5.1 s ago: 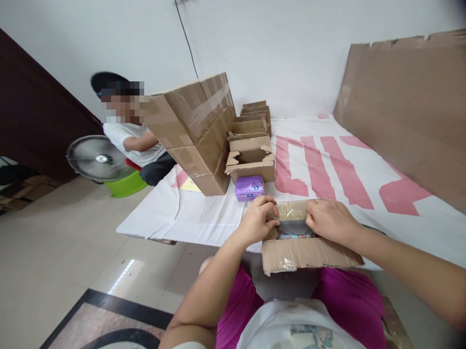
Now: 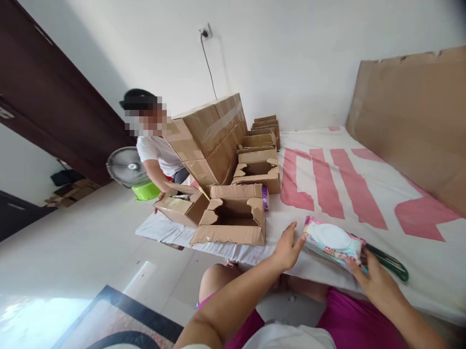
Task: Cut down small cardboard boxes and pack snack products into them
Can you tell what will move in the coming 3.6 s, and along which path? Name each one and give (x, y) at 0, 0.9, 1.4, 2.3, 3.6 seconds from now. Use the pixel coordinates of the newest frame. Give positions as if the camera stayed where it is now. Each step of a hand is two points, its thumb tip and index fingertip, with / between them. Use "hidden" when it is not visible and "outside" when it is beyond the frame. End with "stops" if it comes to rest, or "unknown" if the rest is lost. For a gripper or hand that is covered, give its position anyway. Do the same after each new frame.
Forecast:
pink wet wipes pack: (333, 242) (318, 241) (282, 243) (231, 247) (255, 216)
left hand: (304, 239)/(299, 226) (307, 242)/(290, 217) unknown
right hand: (348, 257)/(353, 250) (332, 239)/(325, 238) (282, 291)/(273, 259) (270, 244)/(274, 220) (260, 231)/(261, 212)

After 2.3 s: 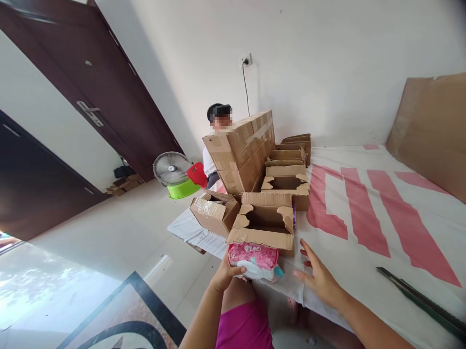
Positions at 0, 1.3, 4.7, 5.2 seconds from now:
pink wet wipes pack: (254, 262) (275, 233) (266, 211) (266, 211)
small cardboard box with taped flap: (215, 212) (215, 212) (295, 265) (294, 254)
left hand: (247, 269)/(246, 248) (268, 243)/(259, 223) (271, 300)/(271, 230) (276, 288)/(268, 225)
right hand: (296, 269)/(301, 242) (286, 252)/(290, 231) unknown

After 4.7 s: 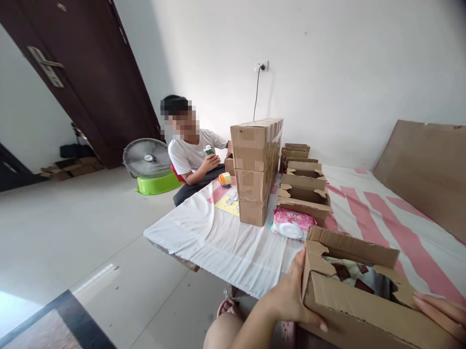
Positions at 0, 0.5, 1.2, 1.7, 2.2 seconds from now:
small cardboard box with taped flap: (360, 296) (339, 277) (341, 271) (350, 271) (351, 281)
left hand: (321, 343)/(300, 245) (311, 321)/(291, 239) (309, 302)/(289, 238) (324, 309)/(301, 241) (329, 318)/(298, 239)

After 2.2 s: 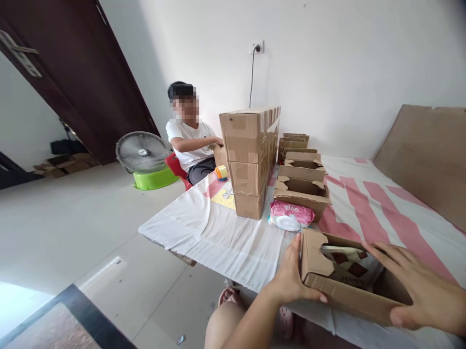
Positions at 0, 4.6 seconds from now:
small cardboard box with taped flap: (351, 276) (294, 248)
white snack pouch: (351, 267) (463, 333)
left hand: (327, 314)/(297, 234) (375, 305)/(358, 264)
right hand: (389, 306)/(365, 246) (437, 336)/(420, 308)

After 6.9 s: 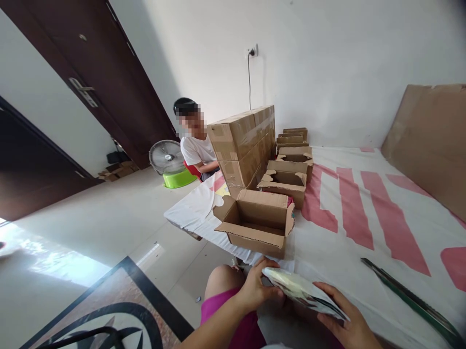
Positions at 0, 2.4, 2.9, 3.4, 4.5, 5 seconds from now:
white snack pouch: (304, 293) (240, 235) stops
green utility knife: (413, 298) (387, 282) (254, 204) (265, 230) (255, 235) (259, 233)
left hand: (286, 297)/(280, 270) (240, 217)/(239, 228) (241, 217)/(239, 227) (242, 217)/(239, 227) (243, 219)/(239, 229) (244, 220)/(240, 230)
right hand: (320, 309)/(315, 286) (400, 286)/(407, 284) (279, 213)/(285, 201) (288, 241)/(285, 224) (280, 247)/(276, 227) (283, 246)/(278, 227)

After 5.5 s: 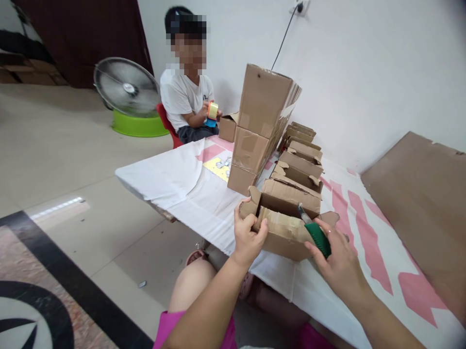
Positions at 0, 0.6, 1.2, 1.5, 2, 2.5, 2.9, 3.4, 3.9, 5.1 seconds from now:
green utility knife: (315, 232) (294, 214) (301, 210) (323, 221) (308, 236) (327, 239) (322, 258) (317, 254) (312, 251) (310, 246)
right hand: (309, 240)/(313, 221) (296, 226)/(295, 215) (300, 221)/(301, 213) (312, 224)/(315, 218) (301, 242)/(299, 229) (323, 251)/(321, 228) (326, 267)/(319, 242) (322, 263)/(313, 241) (315, 257)/(308, 236) (313, 254)/(310, 233)

